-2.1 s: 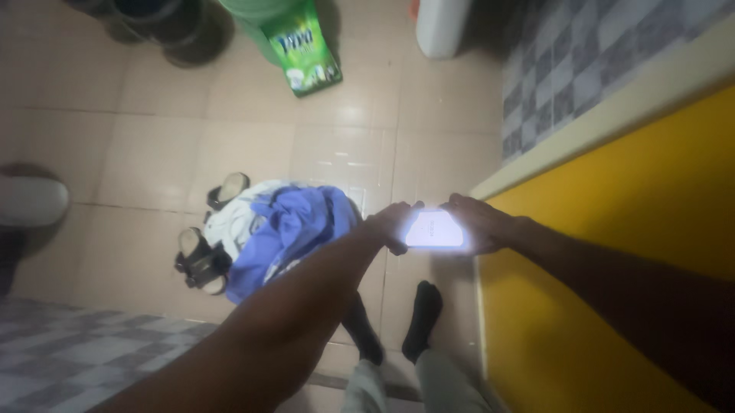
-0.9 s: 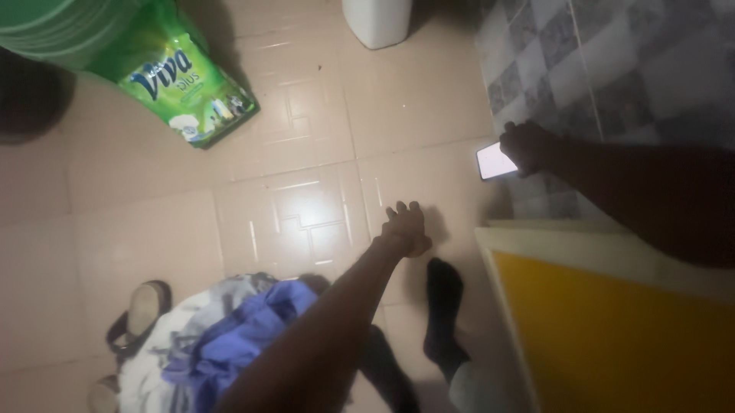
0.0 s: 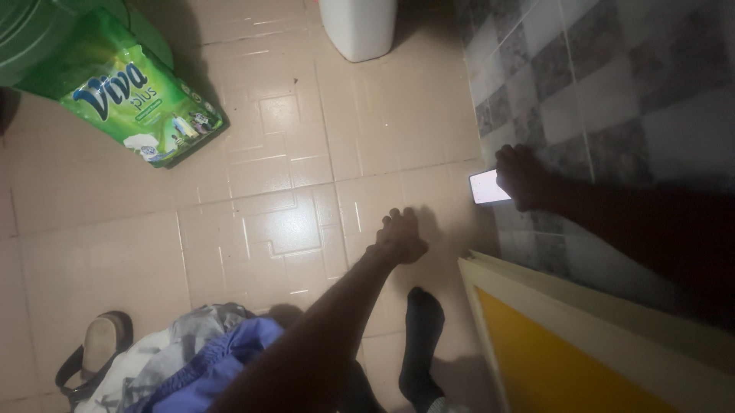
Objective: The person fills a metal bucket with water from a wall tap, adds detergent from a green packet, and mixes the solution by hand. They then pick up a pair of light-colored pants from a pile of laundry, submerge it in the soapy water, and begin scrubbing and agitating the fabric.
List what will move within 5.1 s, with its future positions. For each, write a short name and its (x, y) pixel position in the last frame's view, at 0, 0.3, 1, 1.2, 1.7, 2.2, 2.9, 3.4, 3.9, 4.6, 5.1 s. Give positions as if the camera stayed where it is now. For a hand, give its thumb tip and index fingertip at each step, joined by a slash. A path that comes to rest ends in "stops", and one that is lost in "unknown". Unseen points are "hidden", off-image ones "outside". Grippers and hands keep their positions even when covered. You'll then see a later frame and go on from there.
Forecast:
smartphone with lit screen: (494, 186) (492, 184) (503, 222) stops
left hand: (425, 245)/(408, 213) (424, 246)/(408, 219) (366, 215)/(346, 203) (263, 205)/(270, 204) outside unknown
right hand: (522, 190)/(520, 186) (521, 201)/(494, 158) (405, 198)/(425, 145) (277, 187)/(323, 159) unknown

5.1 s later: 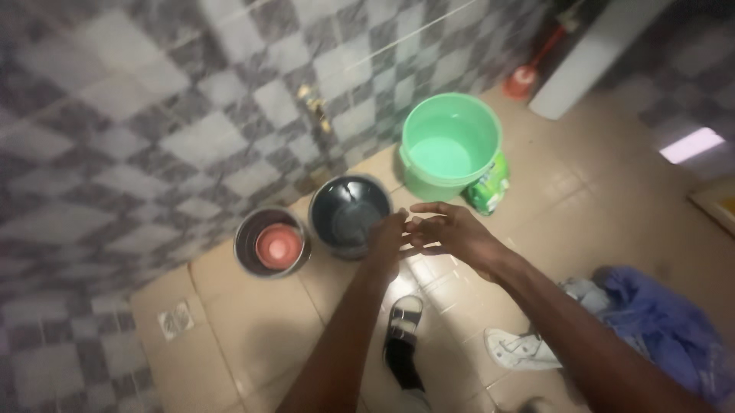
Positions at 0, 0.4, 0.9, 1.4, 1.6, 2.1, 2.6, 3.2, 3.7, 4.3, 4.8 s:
dark grey bucket with handle: (350, 215) (350, 215) (350, 215) (350, 215) (350, 215) (371, 212) (366, 208) (364, 219) (349, 241) (340, 244) (334, 247)
left hand: (403, 213)/(411, 218) (357, 231)/(366, 232) (362, 238)/(366, 243) (358, 245)/(351, 263) (363, 244)/(356, 258) (361, 245)/(364, 259) (395, 193)/(390, 190) (366, 198)/(364, 207) (349, 217)/(343, 228) (333, 203)/(332, 223) (310, 196)/(319, 212)
right hand: (422, 226)/(413, 211) (376, 219)/(370, 215) (355, 225)/(355, 227) (400, 235)/(404, 240) (413, 229)/(416, 237) (415, 200)/(410, 213) (394, 195)/(398, 203) (409, 201)/(405, 219) (394, 212)/(390, 244) (374, 212)/(388, 237) (361, 211)/(372, 244)

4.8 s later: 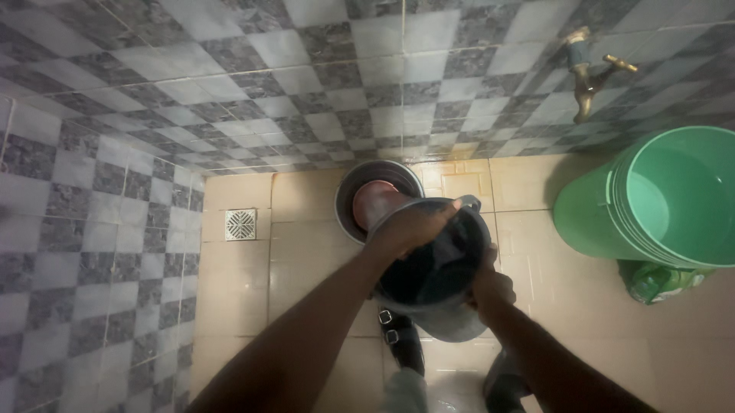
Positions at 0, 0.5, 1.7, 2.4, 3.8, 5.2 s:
dark grey bucket with handle: (431, 259) (430, 259) (420, 262) (418, 258) (631, 388) outside
brass tap handle: (620, 63) (620, 63) (620, 63) (620, 63) (620, 63) (603, 75)
left hand: (458, 202)/(445, 218) (450, 190)/(424, 212) (445, 187)/(419, 204) (445, 187)/(417, 218) (583, 342)/(559, 344) (563, 66)/(556, 66)
right hand: (493, 242)/(476, 281) (497, 238)/(474, 276) (489, 232)/(468, 256) (487, 237)/(463, 262) (630, 341)/(609, 341) (549, 221)/(584, 209)

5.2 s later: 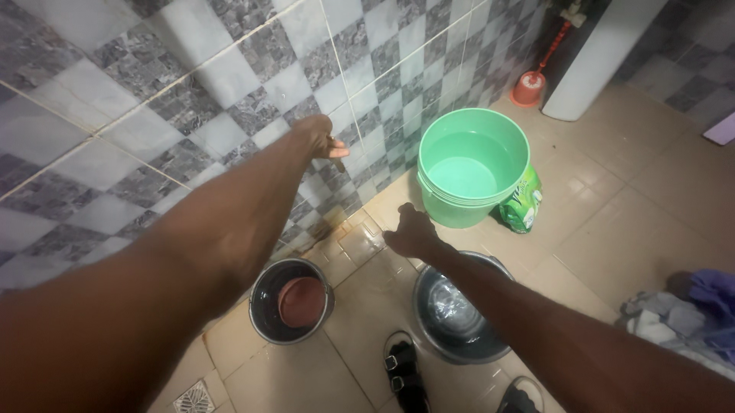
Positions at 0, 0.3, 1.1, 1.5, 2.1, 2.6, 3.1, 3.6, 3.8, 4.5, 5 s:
brass tap handle: (325, 135) (325, 137) (333, 140) (335, 138) (334, 126) (339, 139) (341, 141) (342, 147) (339, 142) (337, 139) (336, 136)
left hand: (321, 132)/(320, 133) (340, 146)/(326, 146) (357, 146)/(329, 146) (349, 135)/(338, 144) (356, 137)/(340, 138) (367, 138)/(338, 143) (367, 136)/(341, 150) (360, 147)/(339, 147) (356, 167)/(345, 149) (346, 147)/(347, 147) (349, 151)/(339, 138)
right hand: (387, 233)/(404, 207) (387, 231)/(405, 206) (386, 232)/(403, 207) (385, 237)/(401, 213) (382, 242)/(397, 220) (382, 244)/(395, 222) (383, 245)/(395, 225) (404, 253)/(417, 234) (415, 283)/(428, 261) (427, 287)/(437, 271) (430, 286)/(435, 278)

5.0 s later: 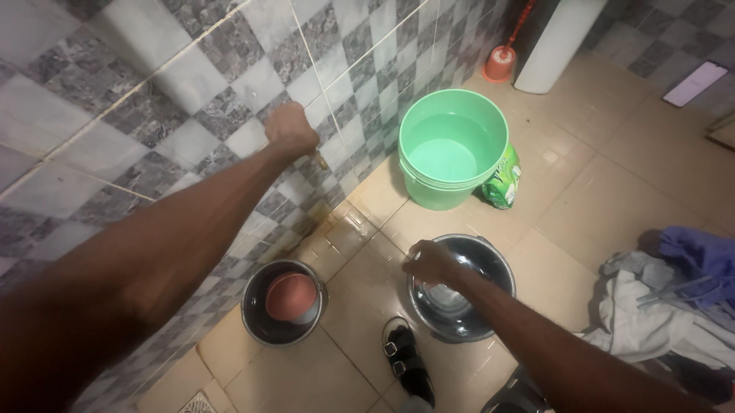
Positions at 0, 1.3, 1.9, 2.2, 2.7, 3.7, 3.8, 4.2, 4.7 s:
dark grey bucket with handle: (461, 287) (460, 274) (470, 306) (486, 317) (478, 338) (476, 327) (478, 328) (475, 339) (424, 366)
brass tap handle: (295, 126) hidden hidden hidden hidden hidden hidden hidden (320, 181)
left hand: (311, 140)/(300, 128) (424, 288)/(401, 289) (443, 348)/(444, 346) (434, 308)/(406, 324) (436, 271)/(420, 275) (433, 310)/(430, 321) (433, 312)/(432, 322) (421, 314)/(430, 322) (365, 319)/(379, 317)
right hand: (406, 265)/(411, 257) (487, 305)/(474, 293) (502, 302)/(495, 289) (512, 303)/(509, 306) (509, 317)/(517, 331) (502, 333)/(511, 333) (503, 331)/(508, 331) (513, 307)/(515, 314) (463, 278)/(457, 284)

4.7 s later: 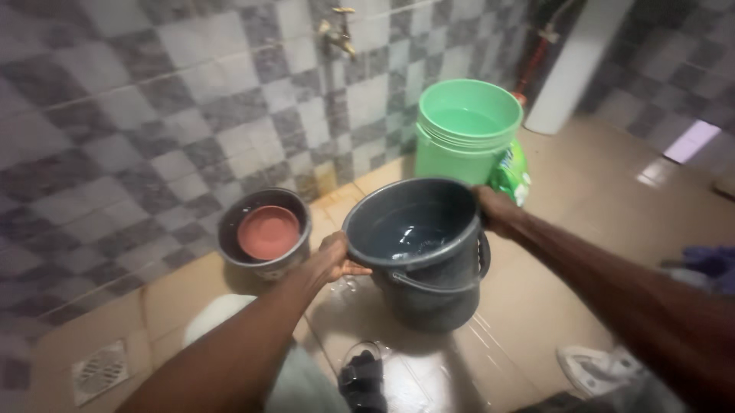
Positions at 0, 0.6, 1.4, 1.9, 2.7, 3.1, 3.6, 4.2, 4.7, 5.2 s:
dark grey bucket with handle: (418, 247) (365, 219) (360, 215) (345, 212) (465, 265) (512, 291) (514, 287) (519, 269) stops
green detergent packet: (512, 172) (512, 172) (512, 172) (512, 172) (512, 172) (512, 172) (512, 172) (512, 172) (518, 176) (550, 149)
left hand: (349, 238)/(366, 246) (299, 234)/(308, 236) (289, 242)/(298, 244) (284, 234)/(297, 230) (421, 277)/(418, 277) (474, 304)/(460, 301) (486, 272)/(464, 258) (538, 176)/(516, 173) (490, 181)/(477, 154) (505, 156)/(501, 141)
right hand: (471, 188)/(464, 200) (359, 134)/(364, 139) (325, 134)/(330, 134) (348, 139)/(355, 147) (521, 259)/(523, 273) (573, 297)/(573, 311) (561, 311)/(599, 282) (528, 173)/(541, 157) (505, 161)/(517, 158) (580, 123)/(585, 120)

